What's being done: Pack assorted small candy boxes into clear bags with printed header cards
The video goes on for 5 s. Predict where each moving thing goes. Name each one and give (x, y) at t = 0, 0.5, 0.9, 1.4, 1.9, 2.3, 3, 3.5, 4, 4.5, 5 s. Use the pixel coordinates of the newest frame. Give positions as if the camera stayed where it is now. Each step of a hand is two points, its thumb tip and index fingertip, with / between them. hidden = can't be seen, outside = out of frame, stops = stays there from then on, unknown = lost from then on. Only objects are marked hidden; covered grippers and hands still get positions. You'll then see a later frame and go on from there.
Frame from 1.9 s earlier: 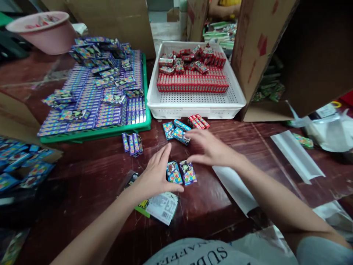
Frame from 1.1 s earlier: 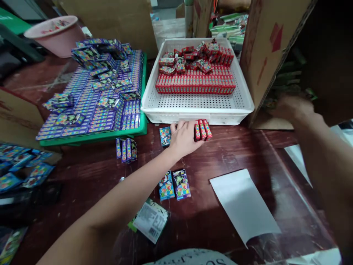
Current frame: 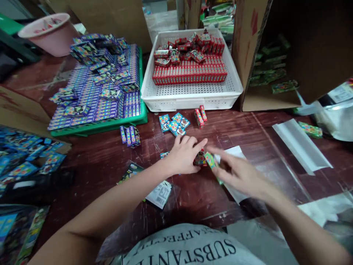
clear bag with green header card: (150, 188) (150, 188) (150, 186) (142, 204) (131, 204) (138, 197) (144, 192) (149, 190) (155, 187) (160, 186) (166, 181)
blue candy box: (164, 155) (164, 155) (164, 155) (161, 170) (156, 193) (152, 190) hidden hidden hidden hidden hidden
purple candy box: (181, 162) (181, 162) (181, 162) (178, 169) (175, 183) (172, 181) (169, 179) hidden hidden hidden hidden
red candy box: (201, 158) (193, 163) (194, 161) hidden hidden hidden hidden (177, 180) hidden hidden hidden
green candy box: (213, 165) (217, 184) (214, 168) (178, 168) (178, 168) (178, 168) (178, 168) (174, 175) (169, 182) (173, 182) (166, 160)
left hand: (200, 167)/(205, 139) (192, 177)/(193, 148) (131, 212)/(150, 188) (139, 218)/(149, 188) (134, 221)/(133, 188) (144, 213)/(138, 183) (147, 209)/(145, 179) (153, 206)/(150, 176) (160, 202)/(156, 174) (165, 200)/(161, 173) (178, 189)/(156, 161)
right hand: (215, 169)/(208, 150) (222, 175)/(226, 162) (211, 174)/(212, 155) (171, 188)/(163, 157) (171, 200)/(152, 185) (172, 207)/(153, 170) (171, 194)/(153, 170) (179, 195)/(164, 175) (186, 190)/(173, 165) (189, 190)/(173, 168) (184, 173)/(182, 151)

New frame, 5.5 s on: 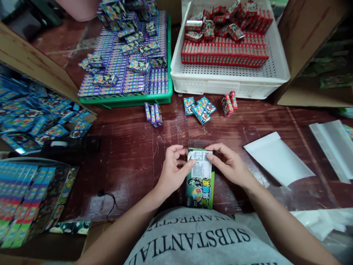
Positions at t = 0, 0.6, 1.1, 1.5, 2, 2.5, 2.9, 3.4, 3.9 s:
clear bag with green header card: (200, 178) (203, 178) (208, 180) (209, 179) (217, 178) (213, 175) stops
white sticker sheet: (277, 158) (277, 158) (277, 158) (277, 158) (276, 165) (239, 133) (250, 138) (258, 149) (252, 149)
left hand: (194, 162)/(183, 148) (194, 150)/(194, 147) (205, 151)/(204, 152) (206, 156)/(205, 155) (218, 154)/(216, 153) (274, 151)/(259, 112) (251, 128)/(252, 123) (251, 126)/(245, 129) (247, 126)/(249, 121)
right hand: (209, 158)/(205, 151) (218, 155)/(216, 146) (219, 150)/(218, 152) (244, 153)/(232, 146) (256, 148)/(253, 140) (262, 122)/(244, 117) (280, 125)/(274, 122) (285, 133)/(282, 141) (283, 138)/(281, 137)

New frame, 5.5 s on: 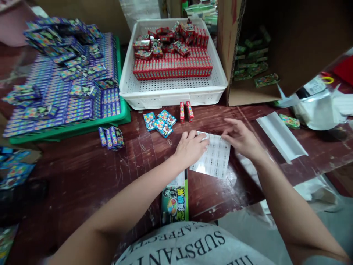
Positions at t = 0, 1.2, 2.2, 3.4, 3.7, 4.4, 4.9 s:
clear bag with green header card: (175, 197) (169, 212) (129, 196) (136, 203) (121, 201) (131, 203) (139, 198)
blue candy box: hidden hidden (160, 214) (176, 221) (159, 196) (159, 221) (161, 184)
left hand: (207, 148)/(209, 144) (163, 189)/(168, 181) (99, 187)/(88, 180) (126, 197)/(121, 177) (149, 216)/(143, 188) (133, 182)/(122, 166) (154, 189)/(131, 164)

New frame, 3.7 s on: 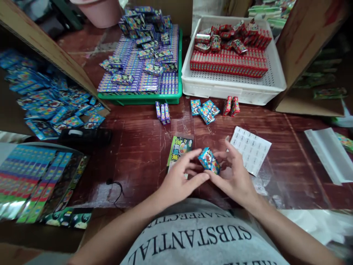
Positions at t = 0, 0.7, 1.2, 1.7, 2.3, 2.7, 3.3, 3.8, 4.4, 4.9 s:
clear bag with green header card: (180, 155) (178, 163) (182, 162) (181, 172) (190, 165) (189, 168) (181, 172) (179, 174) stops
blue candy box: (209, 160) (198, 184) (209, 153) (191, 143) (191, 137) (195, 139) (184, 149) hidden hidden hidden
left hand: (201, 172)/(198, 150) (179, 148)/(172, 134) (191, 161)/(177, 135) (187, 158)/(175, 140) (189, 152)/(186, 142) (190, 155)/(184, 146) (179, 159)/(178, 149) (172, 154)/(173, 150) (177, 151)/(177, 152) (182, 156)/(183, 154)
right hand: (211, 174)/(225, 143) (206, 195)/(195, 168) (210, 164)/(223, 132) (190, 150)/(185, 131) (197, 135)/(189, 115) (195, 138)/(188, 118) (200, 154)/(203, 130) (192, 158)/(201, 133) (186, 149)/(197, 129) (191, 159)/(192, 156)

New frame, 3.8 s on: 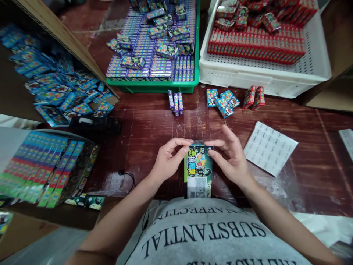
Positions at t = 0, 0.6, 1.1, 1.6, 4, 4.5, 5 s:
clear bag with green header card: (199, 171) (198, 171) (201, 172) (197, 180) hidden hidden hidden
left hand: (189, 148)/(190, 144) (195, 145)/(194, 146) (200, 151)/(201, 148) (196, 154)/(199, 145) unknown
right hand: (212, 154)/(224, 127) (207, 143)/(217, 122) (213, 156)/(214, 153) (210, 153)/(206, 148) unknown

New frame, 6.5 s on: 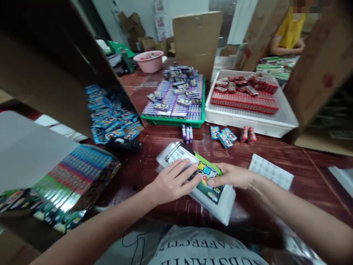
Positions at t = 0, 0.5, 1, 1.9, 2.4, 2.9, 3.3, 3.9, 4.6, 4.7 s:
stack of clear bags with header cards: (197, 181) (161, 172) (177, 151) (185, 149) stops
clear bag with green header card: hidden hidden hidden (190, 172) (201, 170) (205, 175) (211, 170) stops
bunch of purple candy boxes: (188, 134) (187, 141) (190, 135) (193, 134) (193, 134) (193, 134) (196, 134) stops
purple candy box: hidden hidden hidden (188, 134) (188, 134) (188, 134) (189, 134) (228, 180) (240, 194) (240, 195)
blue candy box: (225, 140) (225, 140) (225, 140) (225, 140) (225, 140) (225, 140) (225, 139) (249, 178) (255, 201) (254, 203)
left hand: (192, 191)/(202, 181) (164, 166)/(165, 160) (175, 145)/(174, 140) (190, 168)/(191, 161) (198, 169)/(191, 159) (198, 170)/(199, 171) (189, 142)/(188, 127) (234, 196)/(237, 165) (242, 207)/(252, 174) (243, 209)/(253, 174)
right hand: (210, 185)/(199, 176) (166, 145)/(165, 142) (194, 137)/(188, 134) (196, 159)/(193, 152) (206, 163)/(206, 163) (210, 165)/(210, 165) (227, 148)/(220, 130) (251, 180)/(256, 169) (255, 213)/(260, 181) (251, 215)/(258, 180)

